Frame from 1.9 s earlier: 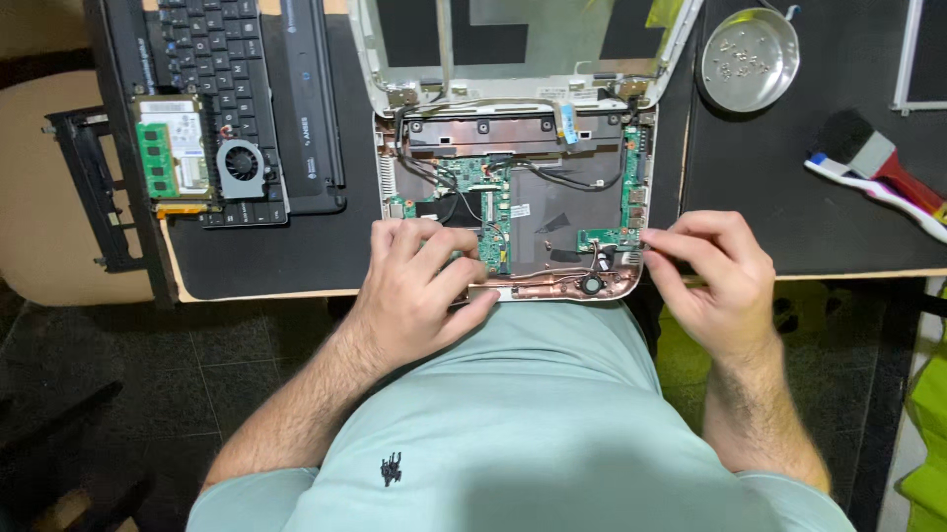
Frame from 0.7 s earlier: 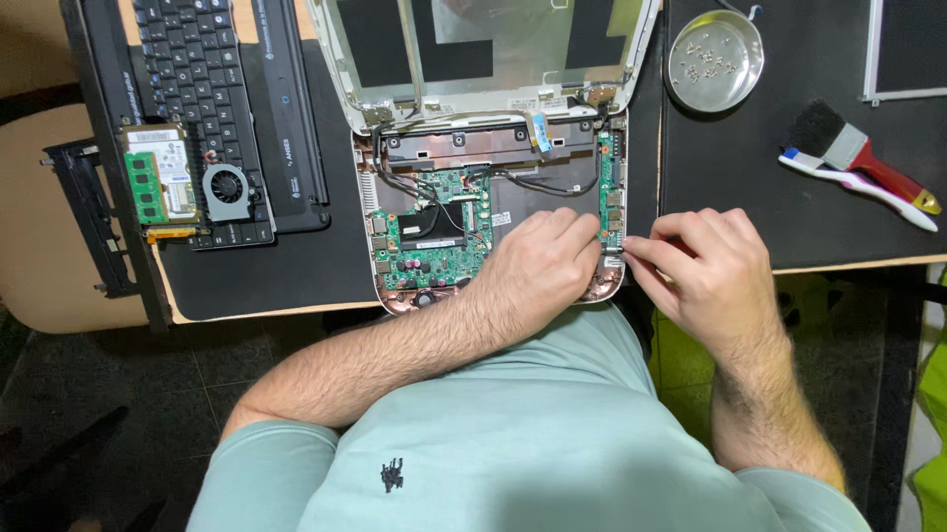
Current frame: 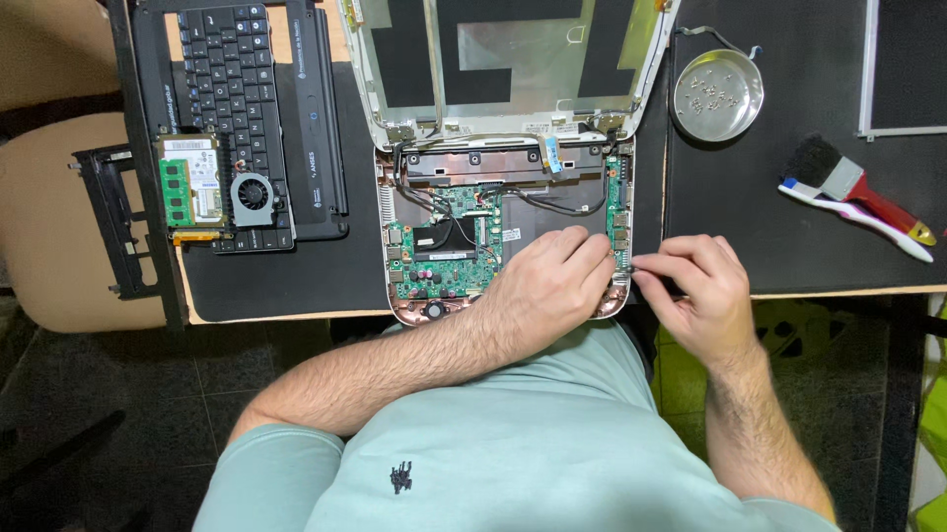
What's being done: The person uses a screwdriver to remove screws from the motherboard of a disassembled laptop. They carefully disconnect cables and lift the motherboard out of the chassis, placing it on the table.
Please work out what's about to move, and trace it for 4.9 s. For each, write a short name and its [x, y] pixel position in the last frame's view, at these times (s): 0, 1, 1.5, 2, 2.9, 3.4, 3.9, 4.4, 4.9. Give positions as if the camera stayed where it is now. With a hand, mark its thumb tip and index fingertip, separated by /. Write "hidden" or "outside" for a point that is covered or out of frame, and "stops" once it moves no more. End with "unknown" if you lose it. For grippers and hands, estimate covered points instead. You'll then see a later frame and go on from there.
orange-handled screwdriver: hidden [685, 320] [641, 323] [661, 330] [642, 292] [680, 261] [686, 256] stops
thin gray cable with connectors: [623, 273] [581, 291] [540, 296] [557, 297] [279, 222] [272, 230] [283, 227] [285, 223] [288, 217]
left hand: [597, 261]/[599, 264] [538, 305]/[534, 288] [439, 304]/[439, 293] [445, 316]/[452, 298] [209, 281]/[186, 278] [185, 259]/[181, 261] [210, 266]/[202, 269] [224, 275]/[213, 274] [230, 276]/[227, 264]
right hand: [638, 267]/[636, 260] [624, 284]/[623, 286] [584, 303]/[584, 295] [603, 302]/[603, 295] [588, 249]/[590, 249] [645, 214]/[648, 220] stops

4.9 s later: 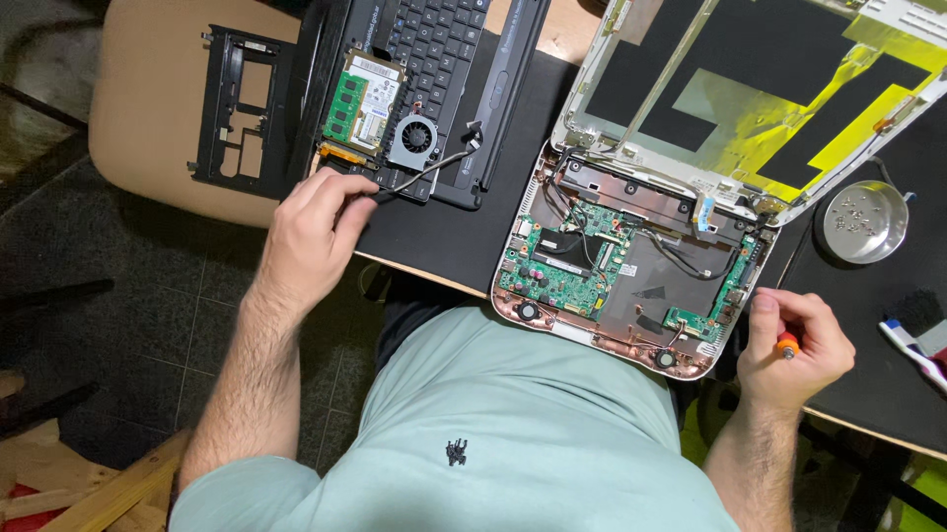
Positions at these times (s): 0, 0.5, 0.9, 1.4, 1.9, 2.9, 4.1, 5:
orange-handled screwdriver: [787, 346] [787, 345] [786, 344] [782, 344] [779, 341] [831, 310] [638, 183] [625, 186]
thin gray cable with connectors: [432, 167] [419, 173] [401, 173] [381, 172] [390, 169] stops
left hand: [367, 201]/[369, 188] [345, 179]/[340, 168] [327, 166]/[324, 158] [304, 154]/[307, 146] [427, 214]/[431, 221] [536, 239]/[547, 232] [589, 284]/[576, 230] [587, 280]/[583, 219]
right hand: [767, 293]/[763, 298] [767, 292]/[762, 299] [766, 290]/[763, 298] [765, 292]/[758, 298] [758, 289]/[758, 291] [828, 312]/[862, 299] [611, 187]/[639, 153] [604, 187]/[625, 162]

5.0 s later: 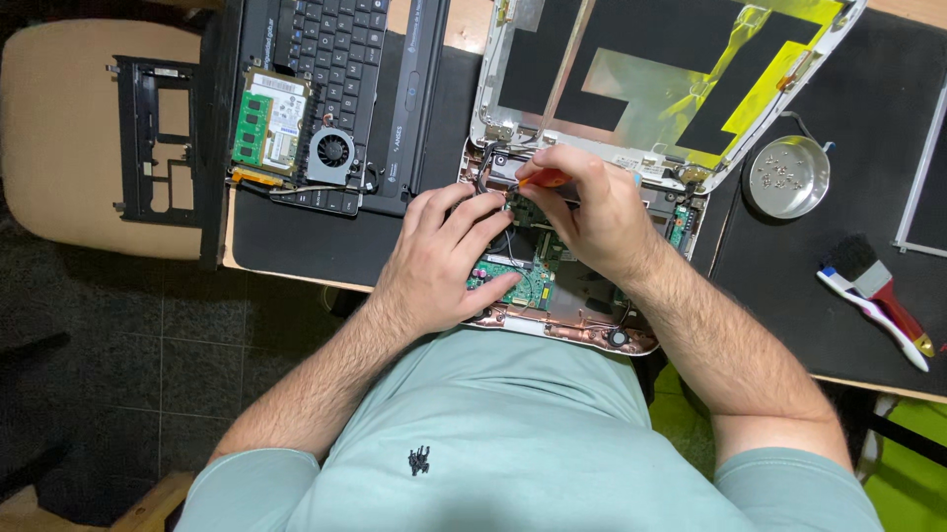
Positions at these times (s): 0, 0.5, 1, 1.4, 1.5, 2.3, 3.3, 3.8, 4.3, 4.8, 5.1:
orange-handled screwdriver: [543, 177] [543, 180] [518, 192] [510, 195] [514, 193] [522, 182] [527, 172] [530, 167] [529, 164] stops
right hand: [525, 181]/[538, 155] [524, 182]/[537, 158] [514, 194]/[499, 167] [501, 192]/[484, 167] [512, 182]/[491, 154] [522, 175]/[507, 170] [539, 168]/[527, 145] [541, 159]/[527, 149] [556, 147]/[512, 134] [548, 151]/[515, 127] [545, 152]/[510, 128]

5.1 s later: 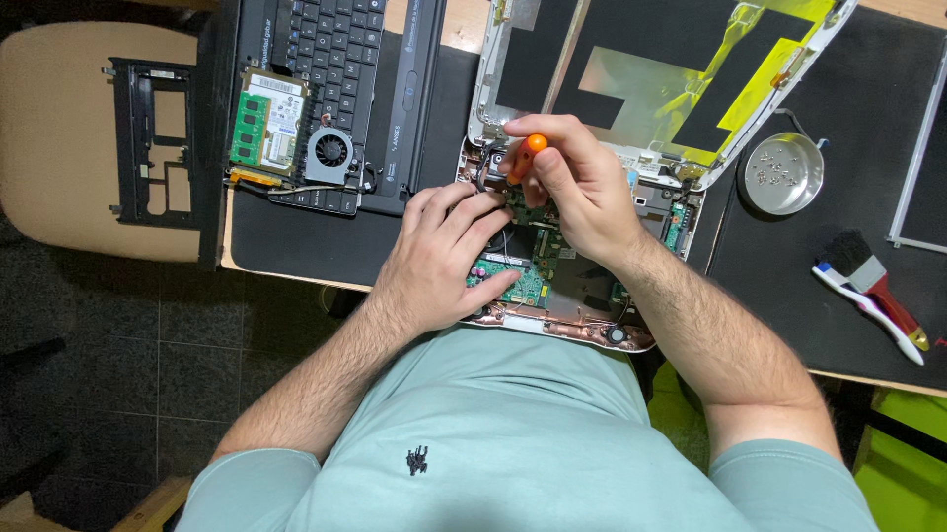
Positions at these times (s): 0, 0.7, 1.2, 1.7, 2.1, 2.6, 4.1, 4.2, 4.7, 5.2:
orange-handled screwdriver: [527, 157] [535, 154] [612, 151] [917, 126] [928, 113] [918, 133] hidden hidden [453, 311] [457, 308]
left hand: [523, 273]/[512, 211] [523, 272]/[511, 213] [522, 274]/[513, 215] [518, 277]/[511, 218] [517, 277]/[509, 217] [517, 279]/[500, 208] [448, 295]/[466, 237] [449, 296]/[466, 236] [452, 298]/[465, 238] [457, 298]/[466, 240]
right hand: [543, 149]/[508, 126] [558, 143]/[524, 122] [657, 142]/[608, 120] [866, 111]/[880, 124] [882, 103]/[901, 122] [877, 117]/[885, 120] [458, 300]/[450, 290] [463, 312]/[444, 295] [448, 322]/[433, 300] [447, 321]/[434, 317]

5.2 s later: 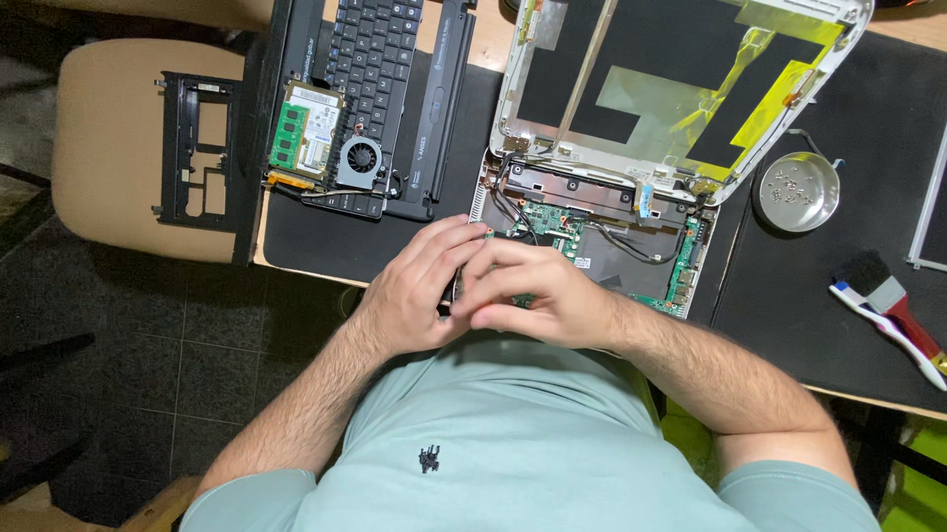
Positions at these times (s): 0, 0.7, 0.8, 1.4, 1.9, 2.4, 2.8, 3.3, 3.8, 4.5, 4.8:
orange-handled screwdriver: [477, 306] [484, 300] [478, 303] [485, 301] [476, 296] [482, 292] [495, 261] [513, 240] [511, 257] [496, 311] [727, 244]
left hand: [476, 300]/[488, 244] [472, 297]/[488, 244] [467, 296]/[487, 243] [467, 297]/[489, 244] [466, 294]/[486, 245] [467, 298]/[490, 246] [463, 296]/[489, 244] [482, 277]/[482, 264] [476, 278]/[477, 280] [476, 292]/[474, 292] [475, 279]/[453, 288]
right hand: [467, 316]/[455, 313] [466, 317]/[459, 305] [475, 302]/[453, 307] [468, 320]/[458, 295] [480, 288]/[453, 302] [466, 318]/[457, 282] [494, 267]/[469, 255] [523, 237]/[500, 225] [483, 286]/[491, 250] [482, 300]/[485, 289] [707, 218]/[700, 222]

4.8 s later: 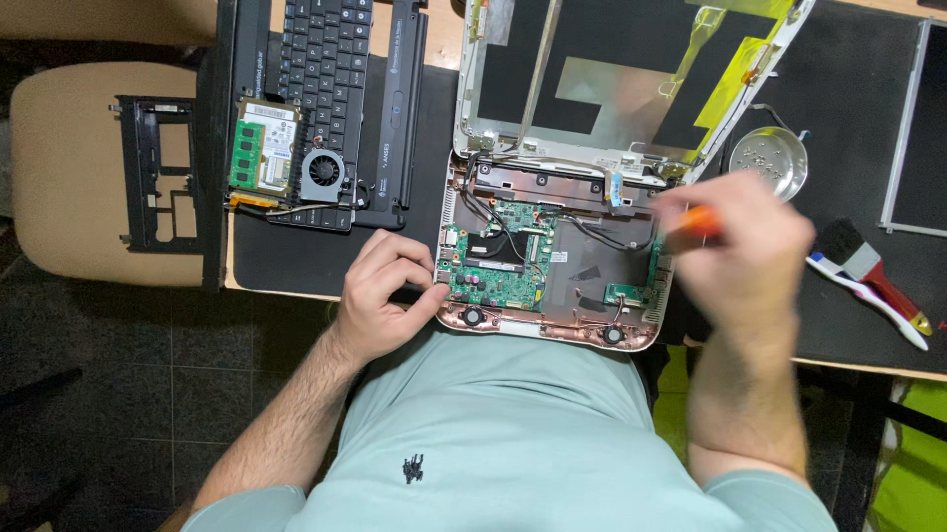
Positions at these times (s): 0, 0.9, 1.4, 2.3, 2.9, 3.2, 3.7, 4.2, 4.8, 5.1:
orange-handled screwdriver: [695, 223] [587, 289] [565, 310] [536, 316] [550, 324] [550, 319] [553, 324] [554, 316] [563, 298] [575, 290]
left hand: [447, 281]/[426, 292] [488, 327]/[469, 281] [495, 329]/[477, 279] stops
right hand: [674, 199]/[667, 204] [558, 298]/[575, 266] [537, 313]/[550, 297] [534, 349]/[523, 342] [544, 335]/[536, 305] [561, 314]/[528, 312] [540, 338]/[541, 311] [570, 306]/[533, 303] [579, 297]/[544, 288] [580, 292]/[580, 273]

